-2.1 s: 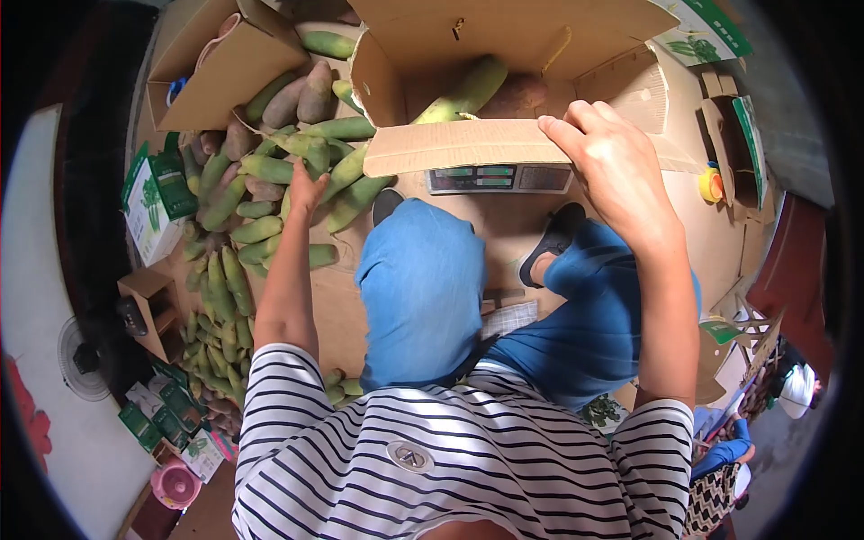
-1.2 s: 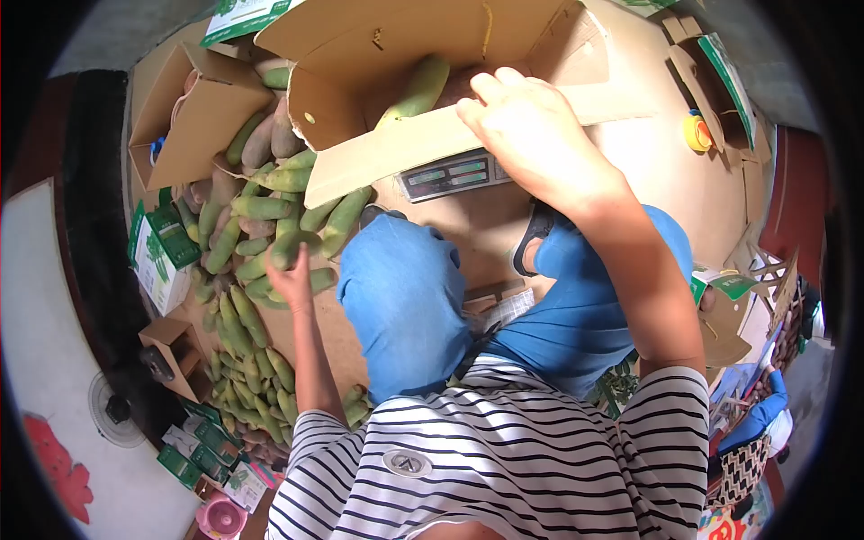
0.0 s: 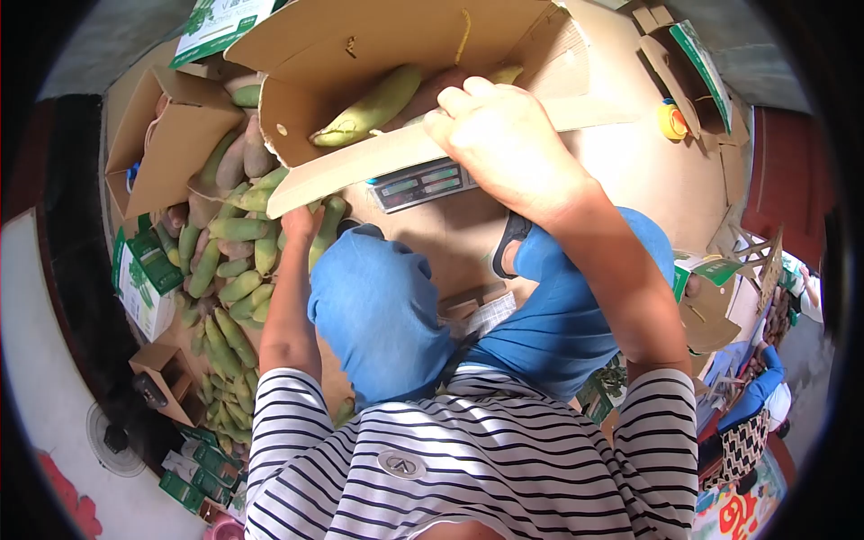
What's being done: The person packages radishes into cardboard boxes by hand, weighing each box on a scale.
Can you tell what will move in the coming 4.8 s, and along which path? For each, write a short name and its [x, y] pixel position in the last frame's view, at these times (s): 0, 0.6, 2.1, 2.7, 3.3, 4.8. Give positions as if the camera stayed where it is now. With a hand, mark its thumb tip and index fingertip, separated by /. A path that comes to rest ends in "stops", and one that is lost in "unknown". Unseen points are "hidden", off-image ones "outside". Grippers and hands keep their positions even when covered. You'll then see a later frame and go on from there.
green and white cardboard radish box: [412, 88] [420, 75] [378, 94] [325, 91] [351, 84] [371, 93]
green radish: [305, 212] [304, 218] [413, 114] [413, 114] [413, 114] hidden
long green radish: [327, 229] [327, 229] [331, 223] [337, 242] [295, 102] [444, 94]
left hand: [320, 207]/[299, 184] [312, 227]/[294, 208] [323, 254]/[303, 236] [339, 259]/[328, 262] [254, 237]/[174, 201] [288, 284]/[297, 288]
right hand: [457, 141]/[453, 131] [452, 144]/[451, 133] [457, 137]/[453, 127] [395, 204]/[383, 132] outside [448, 208]/[425, 136]

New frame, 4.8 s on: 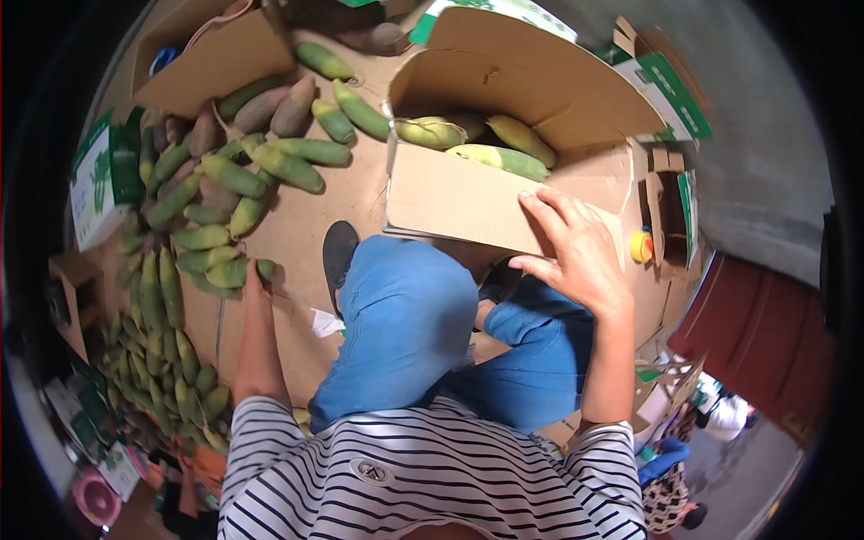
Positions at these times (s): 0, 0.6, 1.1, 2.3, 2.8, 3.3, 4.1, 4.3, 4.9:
green and white cardboard radish box: [510, 142] [547, 153] [546, 161] [548, 183] [552, 200] [534, 190] [527, 159] [527, 158] [526, 146]
green radish: [240, 273] [288, 204] [294, 198] [591, 176] [551, 154] [556, 155] [556, 135] stops
left hand: [253, 256]/[258, 264] [283, 229]/[296, 223] [294, 220]/[303, 214] [638, 218]/[644, 180] [599, 225]/[572, 181] [587, 224]/[553, 188] [593, 151]/[565, 118] [587, 143]/[562, 114] [427, 168]/[406, 126]
right hand: [522, 259]/[535, 199] [556, 231]/[545, 203] [563, 229]/[553, 203] [570, 230]/[567, 224] [573, 259]/[594, 230] [571, 241]/[582, 212] [571, 237]/[582, 223] [574, 236]/[581, 221] [581, 234]/[581, 218]

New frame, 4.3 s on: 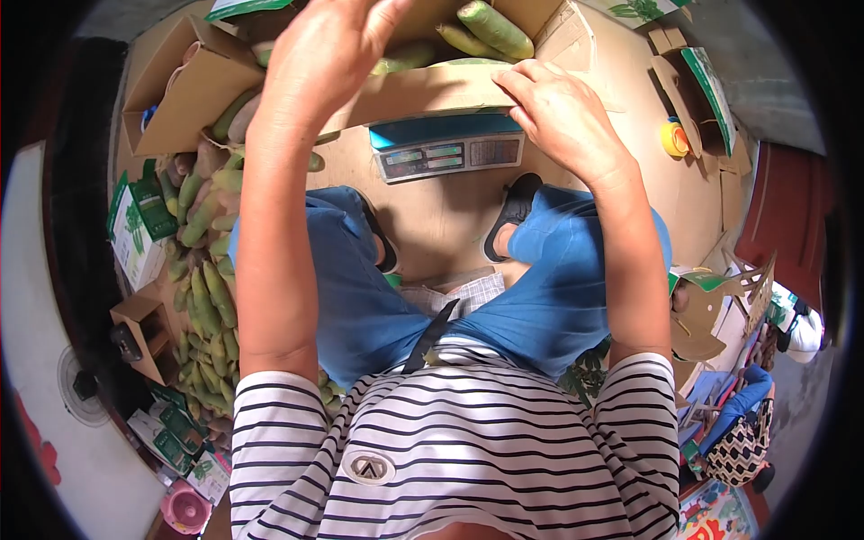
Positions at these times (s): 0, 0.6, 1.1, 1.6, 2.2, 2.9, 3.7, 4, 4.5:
green and white cardboard radish box: [439, 54] [414, 36] [516, 44] [490, 30] [485, 17] [694, 217] [713, 227] [666, 110] [666, 110]
left hand: outside [294, 100]/[280, 79] [455, 67]/[457, 47] [458, 54]/[454, 51] [478, 55]/[477, 50] [655, 151]/[667, 143] [541, 134]/[541, 124] [525, 139]/[525, 132] [509, 118]/[508, 112]
right hand: [515, 106]/[514, 87] [516, 99]/[507, 82] [506, 68]/[506, 65] outside outside [711, 253]/[710, 270] [746, 242]/[736, 256] [678, 104]/[679, 112] outside

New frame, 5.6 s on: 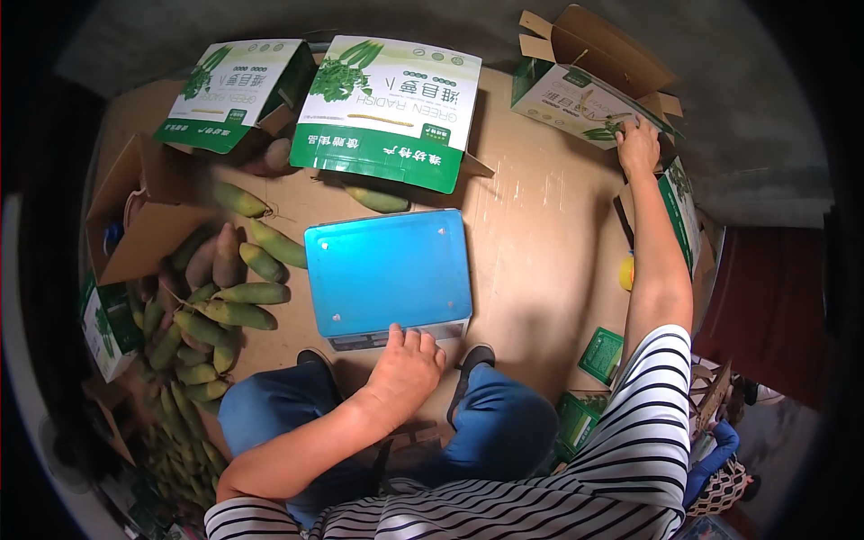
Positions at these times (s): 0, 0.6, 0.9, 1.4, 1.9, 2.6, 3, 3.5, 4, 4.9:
green and white cardboard radish box: [594, 84] [595, 83] [603, 132] [625, 269] [446, 292] [377, 288] [375, 292] [370, 291] [377, 294] [377, 294]
left hand: [421, 366]/[424, 352] [429, 361]/[431, 346] [433, 370]/[435, 355] [445, 413]/[453, 395] [325, 392]/[322, 371] [339, 402]/[336, 384] [345, 401]/[336, 388] [365, 416]/[352, 391] unknown
right hand: [621, 135]/[624, 124] [596, 98]/[601, 82] [598, 153]/[606, 154] [656, 268]/[663, 261] [351, 399]/[355, 394] [428, 396]/[426, 386] unknown

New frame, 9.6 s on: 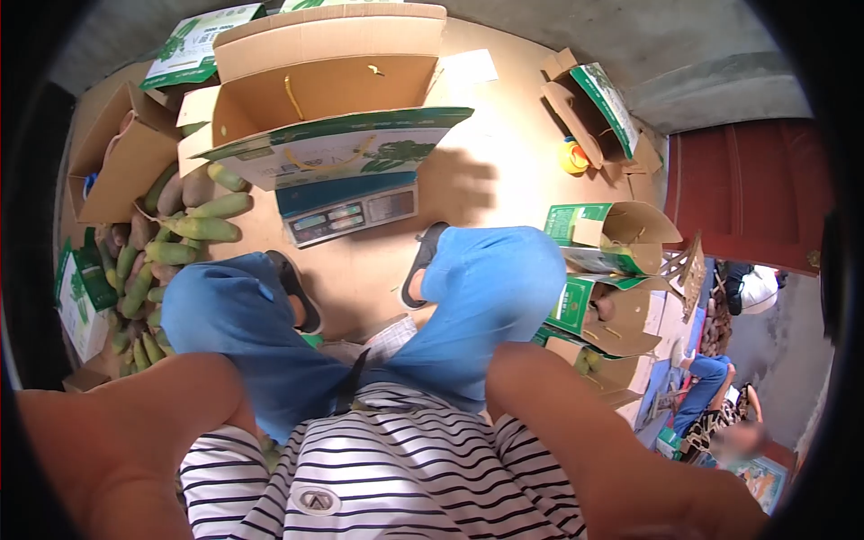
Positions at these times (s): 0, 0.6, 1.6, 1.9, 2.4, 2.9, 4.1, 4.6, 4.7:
green and white cardboard radish box: [328, 108] [328, 108] [328, 108] [328, 108] [328, 108] [328, 108] [313, 117] stops
green radish: [171, 252] [171, 252] [171, 252] [171, 252] [171, 252] [171, 252] [169, 254] [143, 164] [175, 130]

